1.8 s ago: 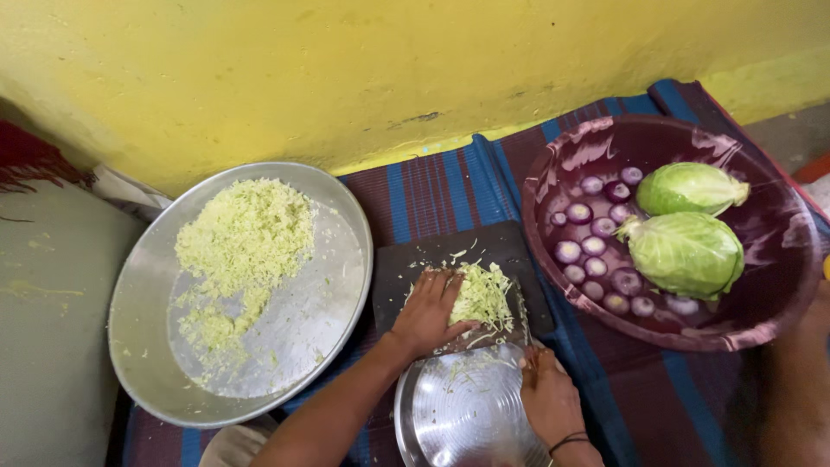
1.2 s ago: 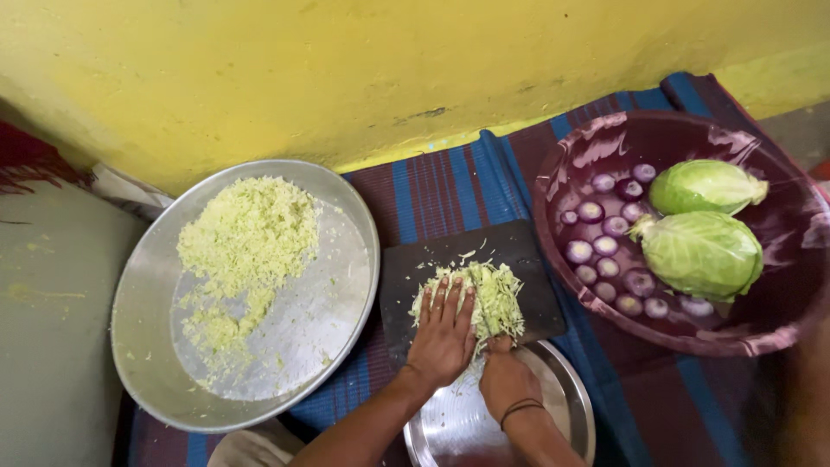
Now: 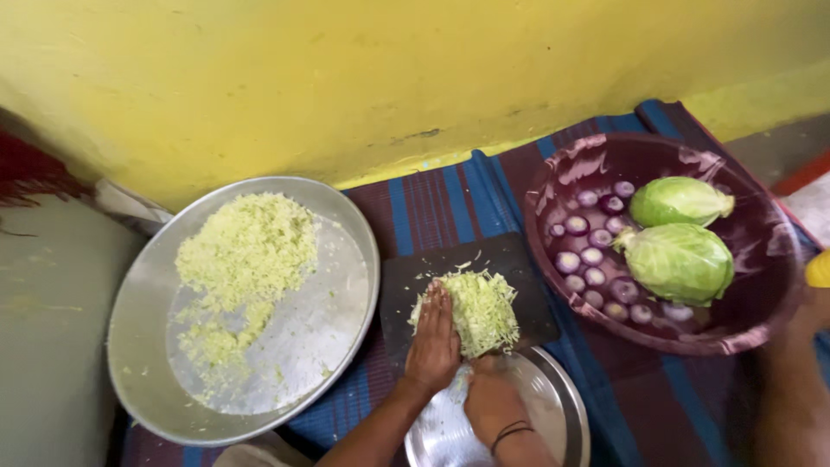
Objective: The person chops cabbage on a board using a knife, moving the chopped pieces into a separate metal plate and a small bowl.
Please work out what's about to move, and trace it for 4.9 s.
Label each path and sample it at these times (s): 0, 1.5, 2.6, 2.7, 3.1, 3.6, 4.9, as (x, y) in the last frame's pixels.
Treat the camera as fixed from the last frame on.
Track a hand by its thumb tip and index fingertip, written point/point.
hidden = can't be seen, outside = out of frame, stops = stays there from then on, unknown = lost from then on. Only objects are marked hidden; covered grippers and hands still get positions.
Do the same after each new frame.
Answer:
kitchen knife: (467, 341) (454, 346) (474, 328) (475, 319) (492, 322) (500, 324) (529, 327)
small heap of shredded cabbage: (475, 311) (473, 311) (472, 303) (476, 294) (474, 298) (467, 310) (478, 320)
left hand: (454, 334)/(442, 293) (427, 321)/(416, 290) (427, 314)/(420, 285) (427, 317)/(419, 286) (426, 317)/(418, 288) (423, 319)/(415, 293) (487, 317)/(496, 288)
right hand: (474, 379)/(480, 374) (461, 385)/(465, 376) (480, 369)/(482, 364) (482, 361)/(486, 362) (503, 360)/(512, 352) (505, 360)/(517, 352) (530, 355)/(537, 352)

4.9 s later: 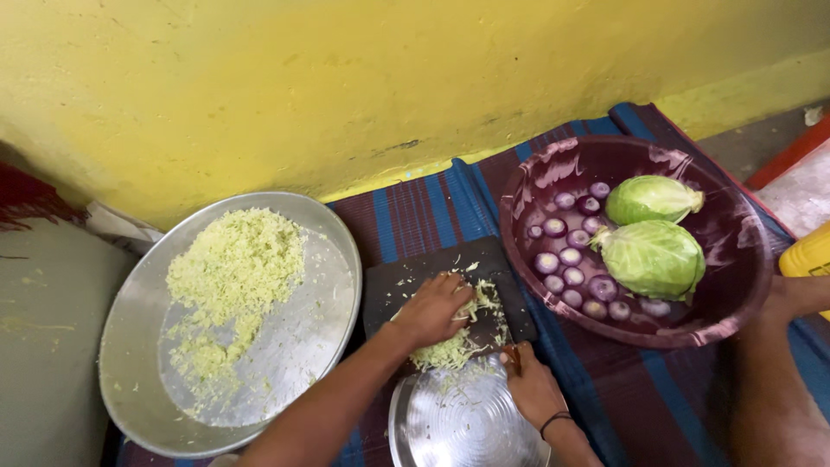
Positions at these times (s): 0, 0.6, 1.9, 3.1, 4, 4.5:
kitchen knife: (506, 332) (451, 339) (442, 356) (476, 345) (477, 345) (524, 344)
small heap of shredded cabbage: (454, 327) (436, 321) (440, 323) (445, 329) stops
left hand: (462, 324)/(470, 295) (424, 342)/(439, 324) (412, 351)/(425, 340) (457, 354)/(438, 298) (445, 341)/(430, 296) (498, 327)/(494, 310)
right hand: (507, 359)/(515, 356) (459, 377)/(469, 373) (453, 393)/(460, 382) (478, 377)/(490, 370) (483, 377)/(492, 365) (518, 376)/(518, 369)

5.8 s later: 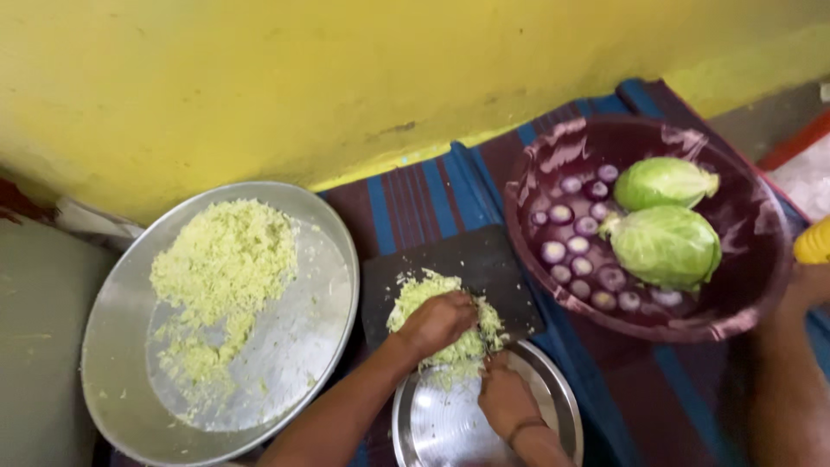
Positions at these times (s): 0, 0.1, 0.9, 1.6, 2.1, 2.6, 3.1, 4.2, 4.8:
kitchen knife: (485, 344) (484, 344) (502, 333) (466, 329) (447, 342) (430, 344) (424, 349) (429, 359) (447, 353)
left hand: (472, 325)/(468, 323) (471, 330)/(469, 328) (450, 296)/(443, 268) (434, 331)/(440, 325) (421, 331)/(424, 330) (405, 338)/(402, 325) (390, 346)/(392, 329) (399, 362)/(403, 359) (405, 352)/(411, 343)
right hand: (492, 382)/(494, 369) (488, 387)/(495, 371) (509, 367)/(515, 361) (471, 363)/(478, 360) (461, 370)/(464, 366) (448, 382)/(451, 377) (439, 380)/(445, 377) (449, 403)/(452, 391) (459, 389)/(462, 378)

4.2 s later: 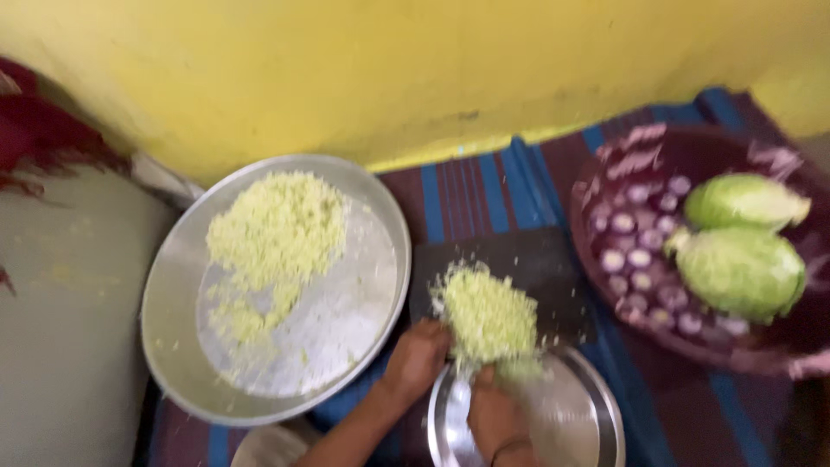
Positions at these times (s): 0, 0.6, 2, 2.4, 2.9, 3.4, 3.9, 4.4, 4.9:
kitchen knife: (467, 350) (487, 347) (522, 342) (508, 336) (488, 348) (484, 346) (477, 351) (486, 342) (474, 352)
left hand: (441, 349)/(446, 346) (450, 340)/(457, 332) (435, 314)/(458, 281) (467, 326)/(473, 304) (462, 339)/(471, 332) (459, 334)/(465, 334) (456, 334)/(463, 331) (454, 344)/(459, 336) (448, 344)/(452, 343)
right hand: (483, 396)/(487, 385) (496, 384)/(500, 374) (526, 389)/(537, 383) (510, 377)/(521, 376) (491, 386)/(500, 375) (493, 387)/(498, 375) (485, 388)/(489, 379) (492, 383)/(500, 374) (482, 385)/(487, 376)

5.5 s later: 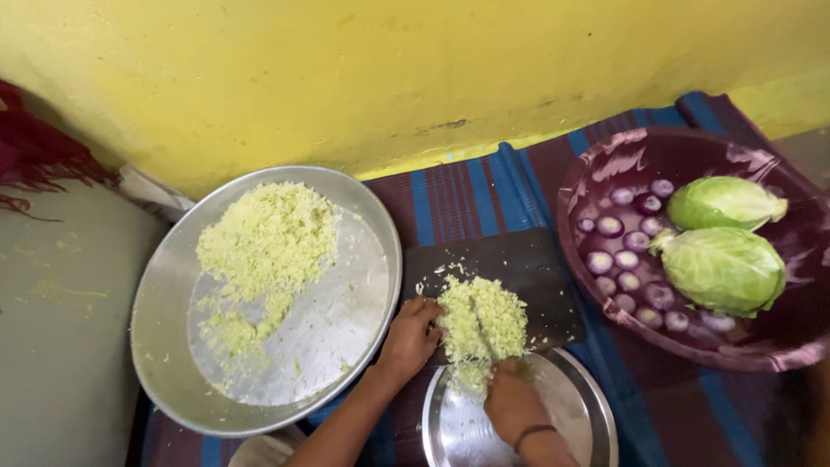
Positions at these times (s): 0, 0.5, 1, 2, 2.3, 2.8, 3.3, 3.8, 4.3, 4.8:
kitchen knife: (486, 341) (484, 343) (467, 346) (499, 342) (513, 344) (566, 334) (569, 342) (575, 348) (566, 333) (503, 332)
small heap of shredded cabbage: (482, 322) (486, 321) (485, 314) (484, 324) (486, 326) (491, 325) (481, 319) (481, 319) (479, 310) (485, 305)
left hand: (440, 331)/(442, 313) (444, 329)/(449, 319) (441, 326)/(447, 320) (445, 294)/(442, 270) (452, 300)/(447, 277) (472, 298)/(466, 269) (516, 389)/(488, 357) (545, 404)/(543, 388) (523, 328)/(511, 307) (475, 322)/(485, 316)
right hand: (492, 384)/(501, 375) (490, 388)/(494, 377) (476, 391)/(482, 372) (509, 388)/(519, 376) (520, 388)/(530, 377) (571, 369)/(581, 359) (577, 385)/(582, 372) (579, 390)/(585, 381) (567, 374)/(573, 366) (510, 364)/(515, 356)

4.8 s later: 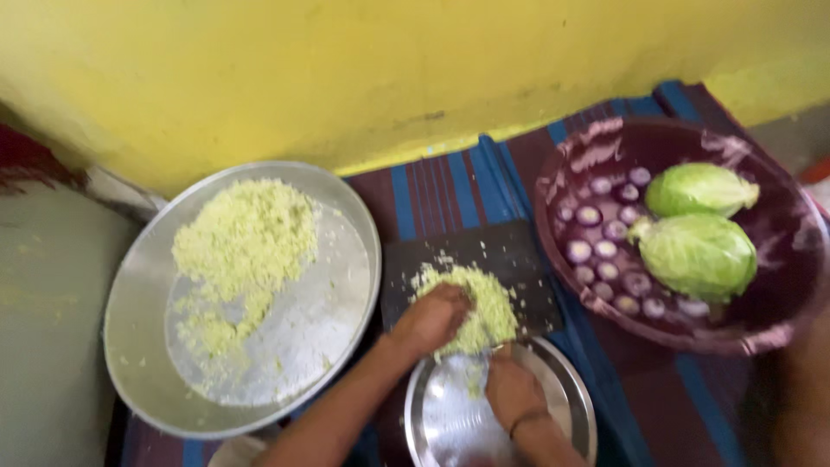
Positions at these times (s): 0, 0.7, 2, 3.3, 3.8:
kitchen knife: (489, 335) (475, 343) (494, 341) (565, 393) (526, 356)
small heap of shredded cabbage: (469, 309) (472, 322) (471, 329) (519, 427) (516, 423)
left hand: (459, 326)/(469, 319) (449, 328)/(457, 322) (439, 308)/(432, 281) (535, 402)/(533, 389) (495, 393)/(505, 380)
right hand: (496, 367)/(501, 359) (484, 376)/(490, 370) (501, 380)/(507, 369) (604, 419)/(596, 407) (542, 396)/(542, 383)

